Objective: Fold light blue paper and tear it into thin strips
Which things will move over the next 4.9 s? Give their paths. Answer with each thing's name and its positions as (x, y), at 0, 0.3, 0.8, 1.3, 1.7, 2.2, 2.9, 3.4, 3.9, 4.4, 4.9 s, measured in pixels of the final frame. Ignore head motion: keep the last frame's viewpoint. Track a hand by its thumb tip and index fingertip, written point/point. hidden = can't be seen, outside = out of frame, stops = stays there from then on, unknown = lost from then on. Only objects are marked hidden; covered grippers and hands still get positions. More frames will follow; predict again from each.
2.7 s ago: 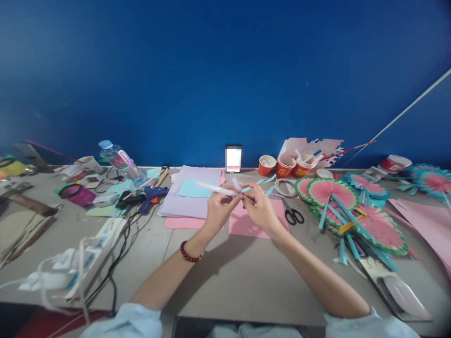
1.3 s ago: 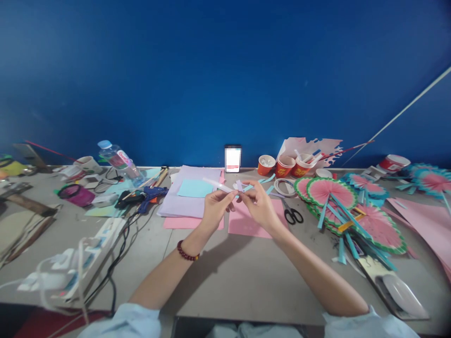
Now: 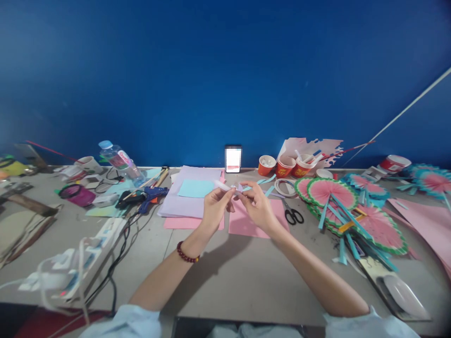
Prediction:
left hand: (235, 190)/(233, 198) (234, 190)/(233, 195) (234, 189)/(236, 196) (237, 195)/(238, 195) (236, 193)/(234, 194) (236, 191)/(234, 193) (236, 192)/(236, 194) (233, 190)/(233, 193) (231, 189)/(231, 192) (231, 189)/(229, 186) (238, 194)/(231, 188)

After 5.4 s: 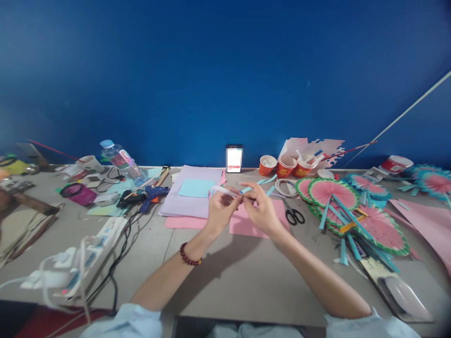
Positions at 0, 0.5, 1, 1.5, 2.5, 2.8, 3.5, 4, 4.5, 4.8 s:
long lavender paper strip: (225, 191) (227, 192) (222, 196) (221, 197) (222, 193) (223, 192) (228, 193) (235, 199) (251, 216) (260, 210)
thin curled lavender paper strip: hidden hidden hidden hidden (247, 186) (247, 187) (228, 183) (217, 180) stops
left hand: (243, 197)/(238, 195) (243, 196)/(239, 194) (242, 198)/(242, 197) (242, 197)/(244, 198) (239, 192)/(240, 192) (237, 190)/(238, 192) (246, 202)/(242, 190) (248, 218)/(251, 213) (252, 239)/(253, 238) (253, 237)/(252, 241)
right hand: (246, 200)/(241, 186) (246, 199)/(243, 185) (247, 199)/(244, 184) (248, 199)/(242, 187) (256, 187)/(252, 183) (253, 188)/(250, 185) unknown

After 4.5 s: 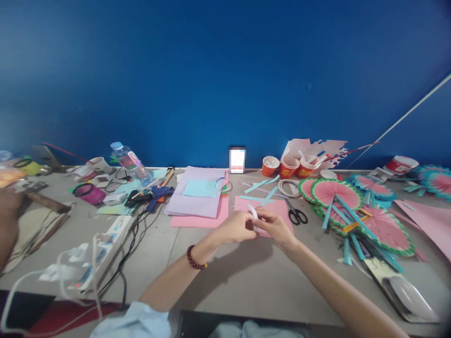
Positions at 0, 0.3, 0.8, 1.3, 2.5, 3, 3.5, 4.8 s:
long lavender paper strip: (254, 214) (262, 209) (275, 208) (268, 210) (265, 228) (268, 233) stops
left hand: (255, 237)/(256, 235) (256, 234)/(255, 238) (244, 229)/(248, 230) (235, 220)/(239, 217) (246, 231)/(248, 231) (237, 227)/(245, 230) stops
right hand: (252, 221)/(249, 219) (260, 219)/(259, 221) (276, 208)/(275, 211) (301, 197)/(293, 205) (286, 230)/(283, 229) (290, 233)/(286, 233) (292, 235)/(288, 234) (292, 235)/(291, 235)

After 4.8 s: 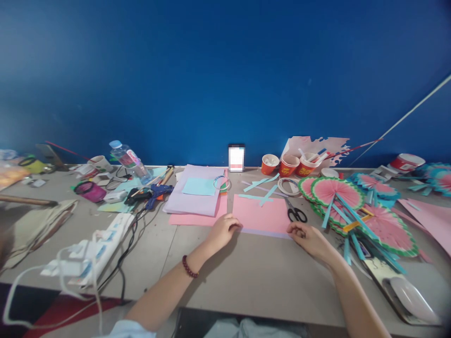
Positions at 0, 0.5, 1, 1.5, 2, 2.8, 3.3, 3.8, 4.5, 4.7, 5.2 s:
left hand: (237, 226)/(243, 229) (237, 225)/(243, 229) (238, 226)/(243, 229) (238, 225)/(243, 229) (237, 225)/(242, 229) (239, 231)/(244, 232) (237, 241)/(242, 234) (241, 248)/(244, 233) stops

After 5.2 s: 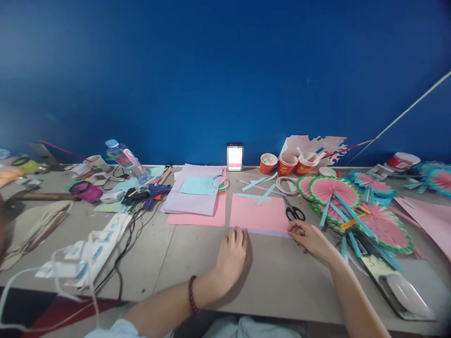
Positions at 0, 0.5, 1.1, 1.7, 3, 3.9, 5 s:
long lavender paper strip: (265, 232) (265, 232) (264, 232) (264, 232) (282, 234) stops
light blue paper strip: (266, 193) (266, 193) (266, 193) (266, 199) (244, 224) stops
right hand: (290, 233)/(290, 233) (291, 233)/(288, 233) (276, 206)/(267, 205) (273, 192)/(269, 194) (242, 225)/(241, 226) (245, 227)/(241, 228) (247, 226)/(243, 227)

